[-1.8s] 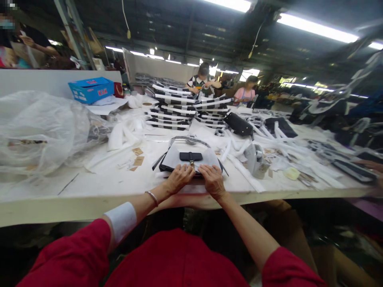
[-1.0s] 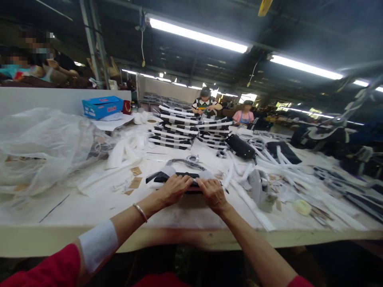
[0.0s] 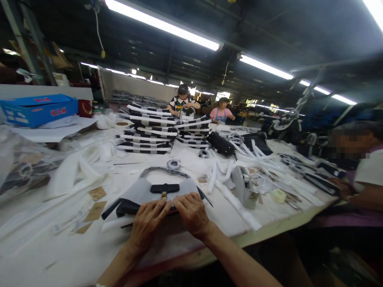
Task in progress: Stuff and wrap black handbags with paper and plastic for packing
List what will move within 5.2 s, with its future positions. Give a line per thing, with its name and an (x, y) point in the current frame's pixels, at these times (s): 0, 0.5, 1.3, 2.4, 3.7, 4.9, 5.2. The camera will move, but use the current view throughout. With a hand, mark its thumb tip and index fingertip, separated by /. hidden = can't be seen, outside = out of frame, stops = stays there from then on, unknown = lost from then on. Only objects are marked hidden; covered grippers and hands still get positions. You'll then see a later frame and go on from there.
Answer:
black handbag with paper-covered flap and gold clasp: (160, 195) (156, 194) (157, 191) (158, 192) (155, 194) (148, 183) (147, 183)
long white tissue paper strip: hidden hidden (220, 171) (231, 171) (237, 199) (168, 255) (174, 227)
left hand: (161, 212)/(171, 203) (152, 213)/(164, 202) (153, 214)/(164, 201) (154, 214)/(164, 200) (156, 212)/(165, 202) (142, 199)/(138, 190) (138, 199)/(133, 190)
right hand: (177, 207)/(173, 203) (224, 202)/(219, 198) (214, 179)/(217, 171) (238, 173)/(237, 171) (253, 207)/(251, 209) (159, 221)/(162, 205) (186, 184)/(189, 176)

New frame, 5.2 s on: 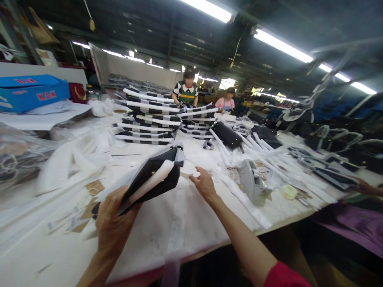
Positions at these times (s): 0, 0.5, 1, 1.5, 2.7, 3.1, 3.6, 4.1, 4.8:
black handbag with paper-covered flap and gold clasp: (147, 180) (145, 178) (160, 188) (169, 198) (172, 200) (170, 200) (172, 201) (170, 199) (174, 202)
long white tissue paper strip: (178, 223) (180, 209) (177, 233) (186, 168) (189, 169) (186, 202) (186, 208) (186, 203) (191, 210)
left hand: (137, 198)/(130, 189) (135, 199)/(129, 189) (154, 209)/(160, 199) (172, 220)/(179, 211) (173, 224)/(182, 214) (174, 225)/(182, 214) (175, 226)/(185, 213) (168, 214)/(182, 201) (176, 232)/(189, 218)
right hand: (190, 178)/(193, 169) (215, 160)/(211, 162) (202, 175)/(200, 175) (192, 170)/(192, 171) (190, 175)/(193, 161) (191, 211)/(185, 210) (190, 268)/(181, 264) (193, 252)/(185, 255) (206, 236)/(196, 227)

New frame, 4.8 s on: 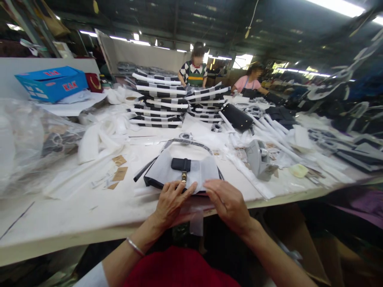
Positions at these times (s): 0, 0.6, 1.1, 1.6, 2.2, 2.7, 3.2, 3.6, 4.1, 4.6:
long white tissue paper strip: (196, 177) (198, 183) (197, 181) (198, 185) (200, 183) (200, 183) (200, 181) (199, 180) (198, 177) (199, 174)
left hand: (185, 194)/(195, 184) (192, 198)/(198, 188) (195, 202)/(199, 189) (192, 199)/(202, 189) (193, 200)/(203, 193) (192, 196)/(202, 192) (192, 198)/(200, 193) (200, 205)/(196, 195) (196, 192)/(194, 197) (195, 187)/(195, 189)
right hand: (207, 193)/(200, 187) (200, 174)/(202, 162) (186, 158)/(187, 159) (189, 163)/(196, 166) (208, 215)/(201, 212) (198, 220)/(193, 224) (204, 203)/(195, 204) (202, 191)/(202, 196) (199, 186)/(203, 190) (201, 184)/(204, 187)

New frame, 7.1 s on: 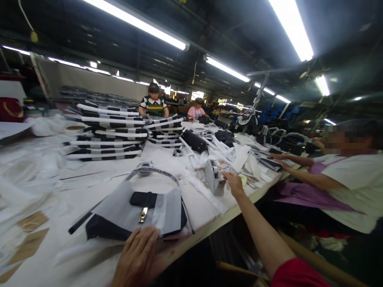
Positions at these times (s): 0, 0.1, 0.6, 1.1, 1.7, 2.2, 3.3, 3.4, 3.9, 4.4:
black handbag with paper-covered flap and gold clasp: (140, 210) (140, 210) (140, 210) (140, 210) (140, 210) (140, 210) (152, 204) (152, 203) (155, 204) (155, 204)
piece of clear tape: (223, 176) (225, 179) (228, 199) (153, 225) (158, 223) hidden hidden hidden hidden hidden
left hand: (149, 244)/(161, 232) (151, 243)/(162, 232) (152, 244)/(162, 232) (153, 245)/(161, 232) (152, 245)/(160, 231) (152, 245)/(160, 231) (123, 230)/(132, 220) (123, 231)/(131, 219) (122, 232)/(129, 219) (120, 231)/(127, 224)
right hand: (224, 171)/(225, 175) (227, 173)/(228, 178) (224, 193)/(229, 197) (157, 231)/(162, 228) (161, 226)/(160, 217) (168, 195)/(166, 186) (152, 235)/(146, 217) (139, 240)/(131, 218) (136, 228)/(130, 217) (135, 227)/(127, 222)

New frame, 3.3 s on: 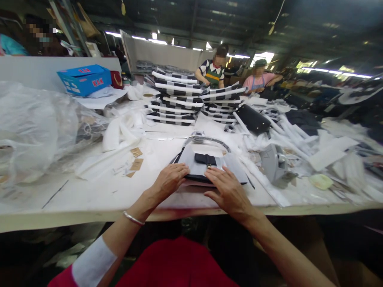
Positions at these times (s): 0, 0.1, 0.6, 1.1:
right hand: (207, 191)/(204, 175) (196, 189)/(192, 171) (193, 180)/(188, 170) (192, 179)/(186, 173)

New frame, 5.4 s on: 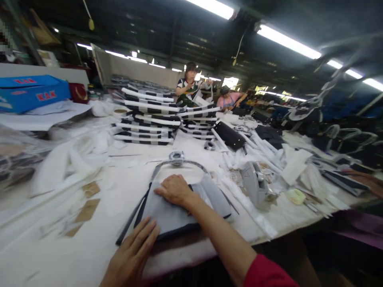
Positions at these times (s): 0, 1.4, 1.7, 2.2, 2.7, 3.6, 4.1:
black handbag with paper-covered flap and gold clasp: (183, 206) (182, 205) (185, 210) (186, 213) (187, 213) (187, 212) (185, 206)
left hand: (143, 244)/(161, 229) (155, 249)/(160, 230) (157, 232)/(158, 231) (148, 228)/(141, 220) (160, 226)/(153, 219) (157, 255)/(163, 224) (152, 233)/(165, 220)
right hand: (155, 190)/(163, 187) (174, 239)/(166, 228) (180, 242)/(165, 232) (182, 242)/(165, 234) (173, 252)/(169, 233) (172, 239)/(167, 230) (167, 230)/(163, 221)

